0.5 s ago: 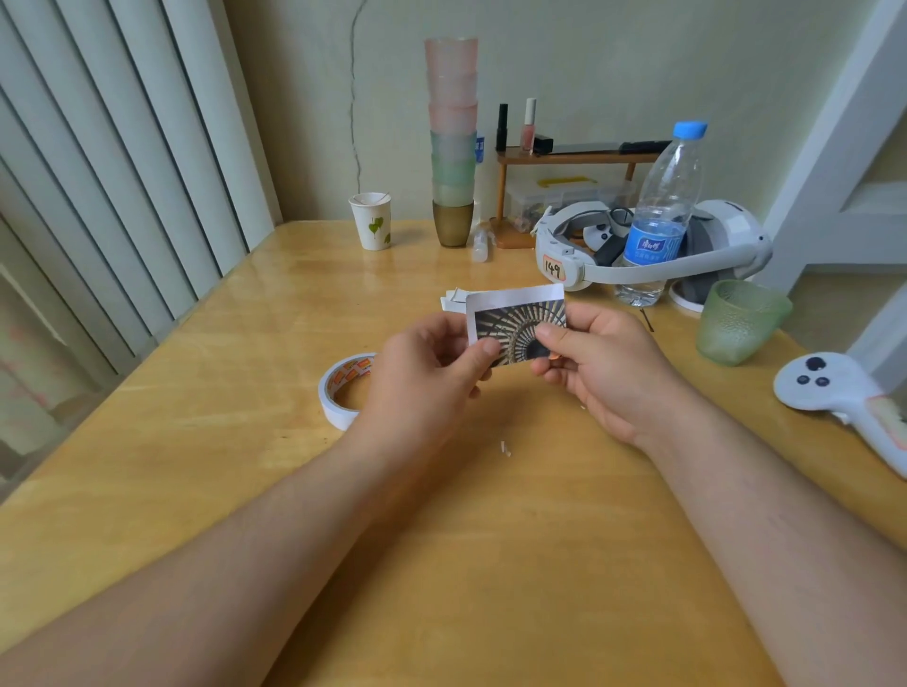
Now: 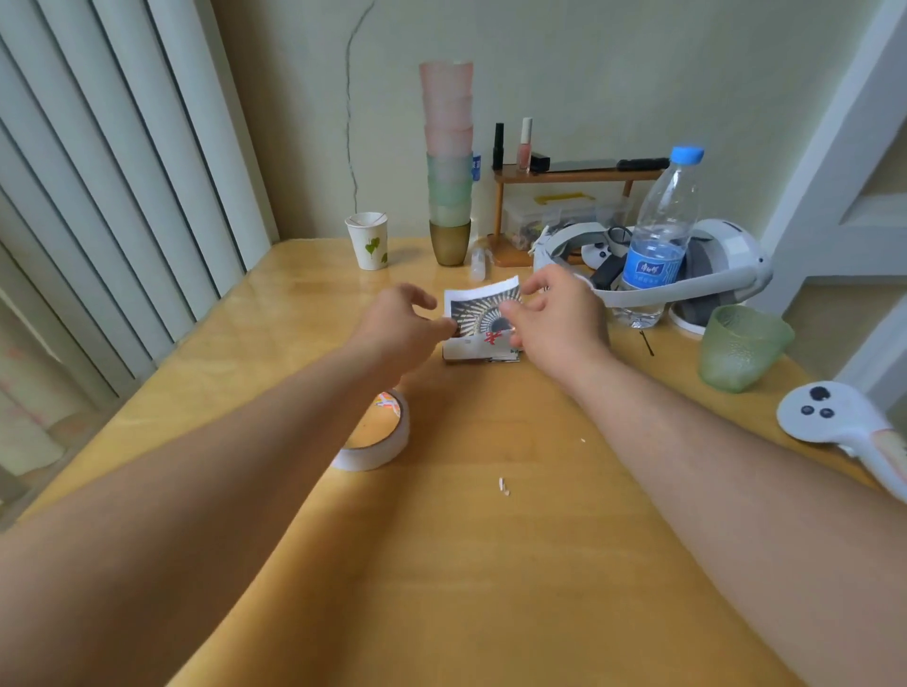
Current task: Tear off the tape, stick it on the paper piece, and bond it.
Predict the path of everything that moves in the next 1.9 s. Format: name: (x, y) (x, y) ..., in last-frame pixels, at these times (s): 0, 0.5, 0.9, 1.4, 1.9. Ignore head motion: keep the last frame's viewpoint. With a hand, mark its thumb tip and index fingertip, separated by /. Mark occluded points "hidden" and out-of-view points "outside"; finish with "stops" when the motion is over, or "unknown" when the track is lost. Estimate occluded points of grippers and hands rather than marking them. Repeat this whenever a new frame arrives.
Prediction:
paper piece with black-and-white radial print: (483, 316) (473, 345) stops
white tape roll: (368, 429) (368, 429) (368, 429) (368, 426) (359, 347)
left hand: (454, 316)/(435, 304) (444, 344)/(445, 345) (411, 387)/(425, 376) (383, 455)/(386, 428) (375, 355)/(371, 361)
right hand: (507, 298)/(519, 291) (499, 332)/(502, 340) (505, 364)/(494, 374) (481, 467)/(484, 461) (480, 462)/(494, 471)

